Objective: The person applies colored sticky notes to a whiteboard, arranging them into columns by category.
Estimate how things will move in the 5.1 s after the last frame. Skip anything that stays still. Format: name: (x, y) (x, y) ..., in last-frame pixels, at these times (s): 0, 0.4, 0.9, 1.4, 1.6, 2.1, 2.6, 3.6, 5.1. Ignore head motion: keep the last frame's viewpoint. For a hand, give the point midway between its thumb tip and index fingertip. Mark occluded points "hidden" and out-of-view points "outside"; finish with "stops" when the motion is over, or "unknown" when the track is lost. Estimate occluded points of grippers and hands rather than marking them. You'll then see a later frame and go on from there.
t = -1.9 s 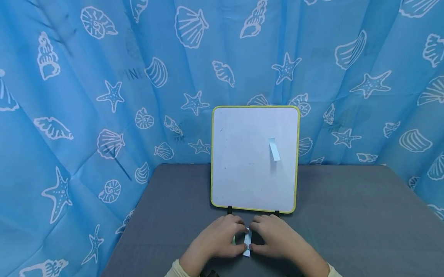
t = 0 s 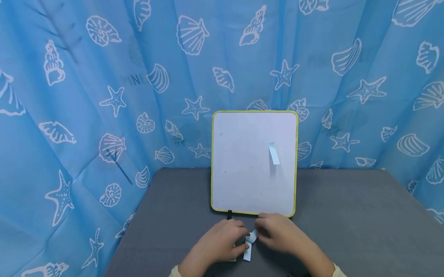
left hand: (254, 244) (255, 246) (257, 249) (256, 249) (256, 251) (251, 255) (250, 259) stops
right hand: (261, 235) (262, 233) (263, 233) (264, 232) (264, 232) (264, 232) (262, 233) (265, 231) (268, 229)

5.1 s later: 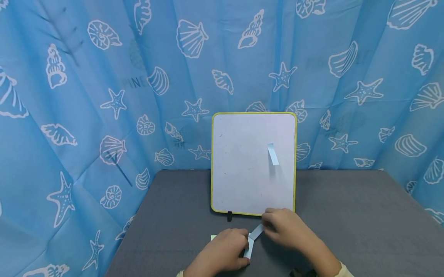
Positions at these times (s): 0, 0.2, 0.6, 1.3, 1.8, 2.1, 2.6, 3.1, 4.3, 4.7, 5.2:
light blue sticky note strip: (257, 232) (258, 231) (258, 230) (261, 227) (265, 218) (264, 215) (267, 207) (272, 185) (278, 171) (277, 174) (277, 178)
left hand: (251, 260) (250, 260) (250, 260) (251, 260) (251, 260) (251, 260) (250, 259) (250, 258) (257, 249) (269, 212) (281, 178)
right hand: (268, 229) (269, 228) (270, 227) (273, 224) (276, 220) (276, 218) (278, 211) (284, 191) (290, 174) (287, 176) (287, 179)

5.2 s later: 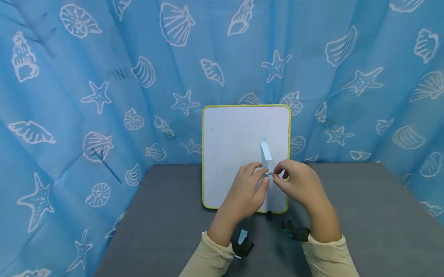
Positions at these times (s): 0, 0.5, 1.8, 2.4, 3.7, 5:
left hand: (273, 175) (273, 181) (274, 192) stops

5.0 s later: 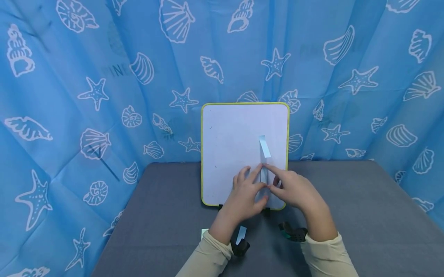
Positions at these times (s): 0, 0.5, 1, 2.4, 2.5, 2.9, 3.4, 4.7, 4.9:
left hand: (272, 192) (272, 193) (272, 193) (272, 194) (272, 194) (272, 194) (270, 192) (263, 199) (255, 202)
right hand: (271, 177) (273, 177) (273, 179) (271, 183) (271, 184) (271, 185) (270, 185) (267, 184) (266, 185)

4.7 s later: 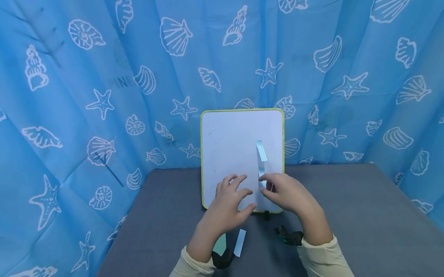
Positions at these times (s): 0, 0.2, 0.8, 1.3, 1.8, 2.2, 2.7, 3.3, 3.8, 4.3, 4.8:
left hand: (259, 200) (252, 203) (227, 223) (221, 236) (218, 237) (220, 241) (217, 245) (217, 251) stops
right hand: (264, 186) (262, 187) (252, 195) (237, 208) (228, 226) (227, 237) (225, 242) (223, 250) stops

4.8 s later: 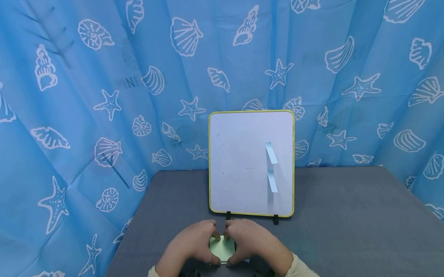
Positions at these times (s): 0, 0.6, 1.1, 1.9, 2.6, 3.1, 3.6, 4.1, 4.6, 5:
green square sticky note: (223, 249) (222, 246) (221, 243) (222, 242) (221, 241) (220, 239) (222, 234) (225, 232) (227, 231) (228, 229)
green sticky note pad: hidden (222, 256) (222, 256) (222, 256) (222, 256) (222, 256) (221, 251) (222, 247) stops
left hand: (225, 254) (224, 252) (218, 248) (218, 244) (219, 242) (221, 237) (222, 244) (219, 250) stops
right hand: (231, 255) (231, 252) (230, 245) (229, 240) (230, 242) (229, 238) (233, 233) (233, 233) (235, 231) (236, 229)

